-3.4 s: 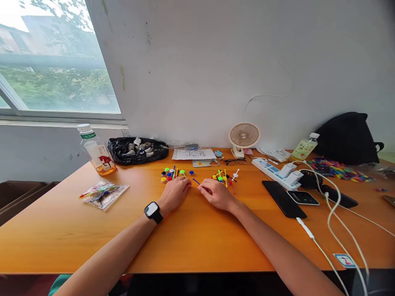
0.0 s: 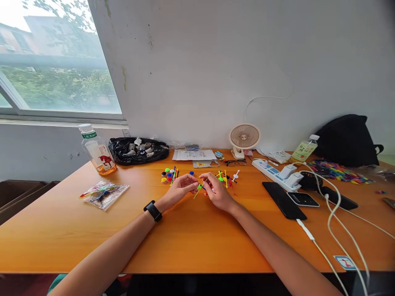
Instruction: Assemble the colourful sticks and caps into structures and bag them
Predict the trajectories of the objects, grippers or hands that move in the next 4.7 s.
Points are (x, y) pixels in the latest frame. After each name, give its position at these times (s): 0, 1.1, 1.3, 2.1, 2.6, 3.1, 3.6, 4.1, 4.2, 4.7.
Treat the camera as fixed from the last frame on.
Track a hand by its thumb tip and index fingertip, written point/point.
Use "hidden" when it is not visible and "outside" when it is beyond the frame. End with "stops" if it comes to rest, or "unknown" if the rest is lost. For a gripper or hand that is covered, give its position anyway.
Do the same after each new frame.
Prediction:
green cap: (199, 187) (243, 236) (243, 236) (243, 236) (248, 247) (230, 203) hidden hidden hidden hidden
green stick: (199, 188) (245, 238) (245, 238) (245, 238) (249, 246) (230, 200) (188, 172) (194, 181) stops
left hand: (199, 184)/(198, 184) (201, 191)/(201, 192) (204, 198)/(206, 197) (205, 203)/(208, 185) (205, 203)/(206, 186) (205, 205)/(207, 185) (191, 174)/(191, 174) (193, 184)/(191, 192) (193, 183)/(191, 191) (193, 181)/(197, 177)
right hand: (204, 183)/(200, 180) (201, 186)/(201, 192) (202, 185)/(205, 192) (229, 231)/(227, 219) (260, 249)/(252, 238) (234, 209)/(234, 212) (192, 183)/(188, 179) (218, 172)/(210, 169) (226, 169)/(219, 167) (232, 172)/(225, 170)

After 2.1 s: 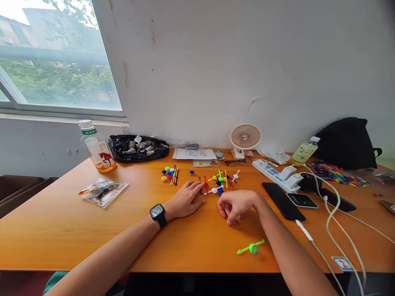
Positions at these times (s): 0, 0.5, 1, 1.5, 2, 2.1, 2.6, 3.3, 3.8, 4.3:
green cap: (252, 247) (251, 247) (233, 203) hidden hidden hidden hidden hidden (194, 186) hidden
green stick: (251, 247) (250, 247) (232, 200) (190, 171) (195, 180) (194, 180) (196, 181) (194, 184) (193, 186) (191, 182)
red stick with cap: (206, 185) (206, 185) (206, 185) (206, 185) (206, 185) (206, 185) (206, 185) (203, 181) (191, 177) hidden
left hand: (205, 202)/(208, 184) (205, 202)/(207, 185) (206, 204)/(207, 184) (192, 173)/(192, 172) (194, 183)/(191, 190) (193, 182)/(191, 190) (193, 180)/(197, 176) (204, 195)/(208, 185) (195, 186)/(196, 179) (190, 183)/(189, 186)
right hand: (229, 231)/(227, 218) (260, 249)/(252, 238) (234, 209)/(234, 211) (192, 182)/(188, 177) (219, 171)/(211, 168) (226, 169)/(220, 167) (232, 171)/(225, 170) (222, 171)/(221, 176) (216, 186)/(220, 187) (212, 188)/(216, 190)

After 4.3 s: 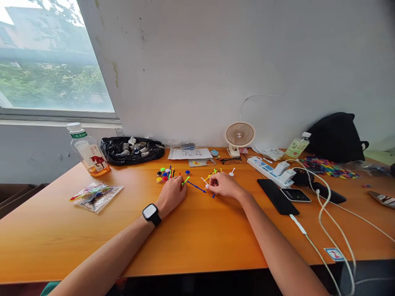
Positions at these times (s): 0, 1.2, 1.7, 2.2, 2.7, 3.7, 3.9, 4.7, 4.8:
blue stick: (196, 187) (191, 188) (194, 173) (193, 174) (191, 176) (187, 180) stops
blue cap: (188, 173) (188, 173) (188, 173) (188, 173) (193, 187) (189, 180) stops
white stick with cap: (207, 186) hidden (189, 185) hidden hidden hidden hidden hidden hidden
left hand: (185, 183)/(184, 187) (190, 191)/(189, 174) (195, 192)/(191, 187) (186, 186)/(192, 183) (194, 192)/(194, 184) (194, 185)/(194, 180) stops
right hand: (208, 187)/(212, 189) (196, 190)/(196, 192) (204, 179)/(196, 179) (199, 180)/(192, 180) (201, 182)/(206, 187) (192, 182)/(191, 182) (190, 183)/(192, 185) (194, 177)/(195, 178) (194, 177)/(194, 179)

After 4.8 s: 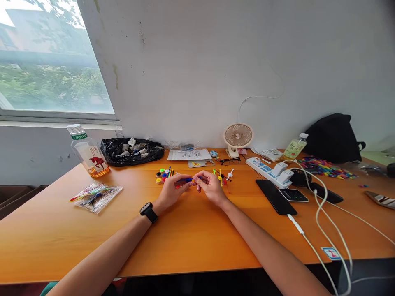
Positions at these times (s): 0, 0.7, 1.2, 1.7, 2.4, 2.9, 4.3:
blue stick: (185, 181) (188, 181) (185, 181) (187, 177) (187, 177) (185, 174) (196, 190)
blue cap: (188, 180) (189, 180) (189, 180) (189, 177) (188, 177) (187, 174) (197, 190)
bunch of colourful capped sticks: (220, 177) (220, 177) (220, 177) (220, 177) (220, 177) (220, 177) (214, 172)
left hand: (193, 184)/(192, 179) (189, 177)/(190, 180) (192, 182)/(191, 180) (182, 171)/(188, 174) (187, 175)/(185, 176) (183, 171)/(184, 172) (192, 186)/(194, 180)
right hand: (193, 177)/(194, 179) (194, 179)/(191, 180) (192, 181)/(193, 184) (193, 178)/(193, 180) (206, 168)/(211, 189) (234, 154)/(227, 163) (211, 169)/(213, 172)

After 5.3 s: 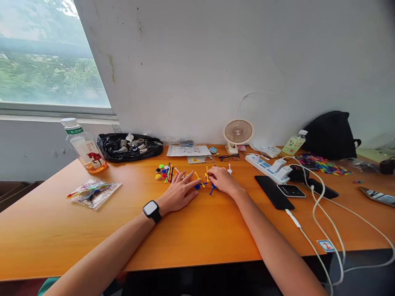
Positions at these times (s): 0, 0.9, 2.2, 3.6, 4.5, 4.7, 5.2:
blue stick with cap: (213, 188) (205, 190) (198, 188) stops
yellow stick with cap: (207, 175) hidden (191, 184) stops
empty clear zip bag: hidden hidden hidden (168, 150) (188, 163) (185, 165) (193, 156)
left hand: (197, 192)/(202, 180) (199, 195)/(201, 180) (198, 192)/(198, 170) (171, 151)/(170, 146) (184, 158)/(184, 154) (179, 157)/(181, 152) (175, 148)/(177, 142)
right hand: (210, 177)/(206, 178) (207, 188)/(205, 185) (217, 174)/(216, 169) (221, 161)/(219, 169) (187, 163)/(186, 158) (189, 163)/(193, 164) (204, 152)/(206, 155)

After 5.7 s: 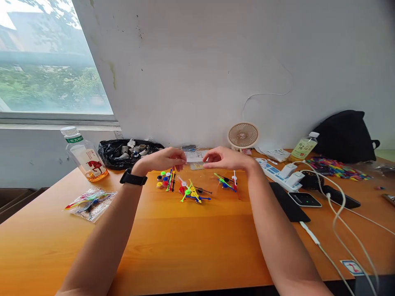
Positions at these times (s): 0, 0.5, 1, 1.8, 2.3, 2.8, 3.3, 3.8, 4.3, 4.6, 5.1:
empty clear zip bag: (195, 163) (196, 190) (192, 186) (185, 173) (192, 162) (193, 164) (193, 166) (185, 161) (187, 161) (183, 156) (186, 157)
left hand: (186, 163)/(183, 167) (203, 173)/(189, 170) (197, 158)/(184, 167) (193, 152)/(187, 160) (188, 147)/(189, 158) (196, 150)/(199, 157) (198, 147)/(200, 152) (185, 171)/(195, 155) (185, 183)/(202, 166) (185, 169)/(195, 151) (185, 168)/(195, 154)
right hand: (204, 169)/(203, 167) (197, 169)/(202, 173) (193, 163)/(195, 165) (197, 157)/(203, 167) (195, 157)/(189, 152) (195, 175)/(190, 168) (188, 174)/(180, 167) (197, 172)/(175, 174) (203, 160)/(192, 148) (219, 167)/(217, 163) (223, 182)/(223, 178)

